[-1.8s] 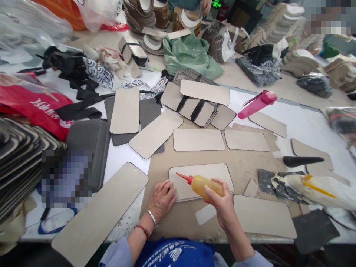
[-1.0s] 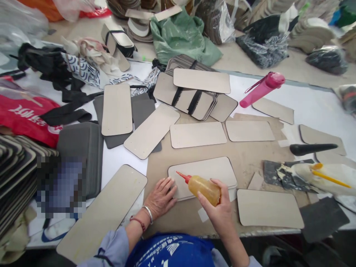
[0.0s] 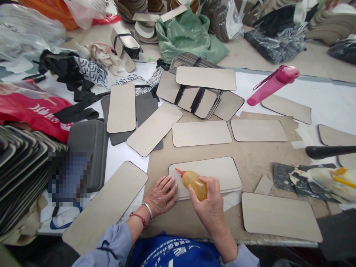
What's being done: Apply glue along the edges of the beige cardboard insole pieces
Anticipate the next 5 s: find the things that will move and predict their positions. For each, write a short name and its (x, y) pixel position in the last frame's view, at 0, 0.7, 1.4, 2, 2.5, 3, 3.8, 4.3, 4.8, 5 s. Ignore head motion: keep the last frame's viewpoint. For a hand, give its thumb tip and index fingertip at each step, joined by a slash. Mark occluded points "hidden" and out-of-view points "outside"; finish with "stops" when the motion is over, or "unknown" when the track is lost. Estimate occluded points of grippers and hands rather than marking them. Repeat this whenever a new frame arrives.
amber glue bottle with red nozzle: (194, 184) (197, 185) (200, 184) (235, 182) (239, 182) (204, 187) (247, 180) (204, 204) (200, 203) (220, 199)
left hand: (175, 197)/(178, 187) (175, 197)/(178, 188) (174, 196)/(178, 187) (174, 196)/(178, 188) (174, 196)/(179, 188) (174, 197)/(178, 188) (174, 197)/(178, 189) (173, 204)/(176, 197) stops
right hand: (194, 187)/(199, 180) (198, 187)/(202, 181) (201, 188)/(205, 181) (235, 184)/(243, 181) (239, 183)/(247, 180) (204, 190)/(209, 183) (244, 181)/(256, 179) (204, 209)/(211, 202) (201, 206)/(205, 199) (220, 202)/(227, 196)

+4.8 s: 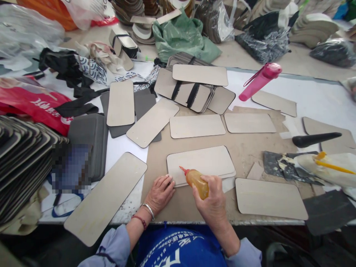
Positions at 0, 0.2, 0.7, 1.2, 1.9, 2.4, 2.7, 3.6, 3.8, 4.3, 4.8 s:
amber glue bottle with red nozzle: (196, 182) (216, 178) (250, 173) (211, 180) (247, 175) (232, 181) (209, 199) (252, 191) (244, 194) (204, 202) (247, 194)
right hand: (197, 186)/(201, 178) (215, 181)/(220, 176) (246, 175)/(255, 173) (207, 185)/(211, 178) (243, 176)/(250, 173) (229, 181)/(237, 178) (208, 200)/(213, 192) (247, 191)/(256, 189) (239, 195)/(247, 192) (204, 204)/(208, 196) (241, 194)/(252, 193)

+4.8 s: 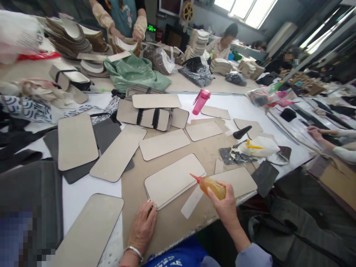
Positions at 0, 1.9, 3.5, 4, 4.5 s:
amber glue bottle with red nozzle: (211, 188) (219, 158) (217, 150) stops
beige cardboard insole piece: (174, 179) (174, 179) (169, 169) (199, 182) (246, 177)
left hand: (152, 214)/(157, 208) (155, 201)/(155, 200) unknown
right hand: (210, 189)/(217, 185) (221, 160)/(214, 157) (217, 204)/(211, 190) (263, 222)/(250, 211) (300, 200)/(295, 198)

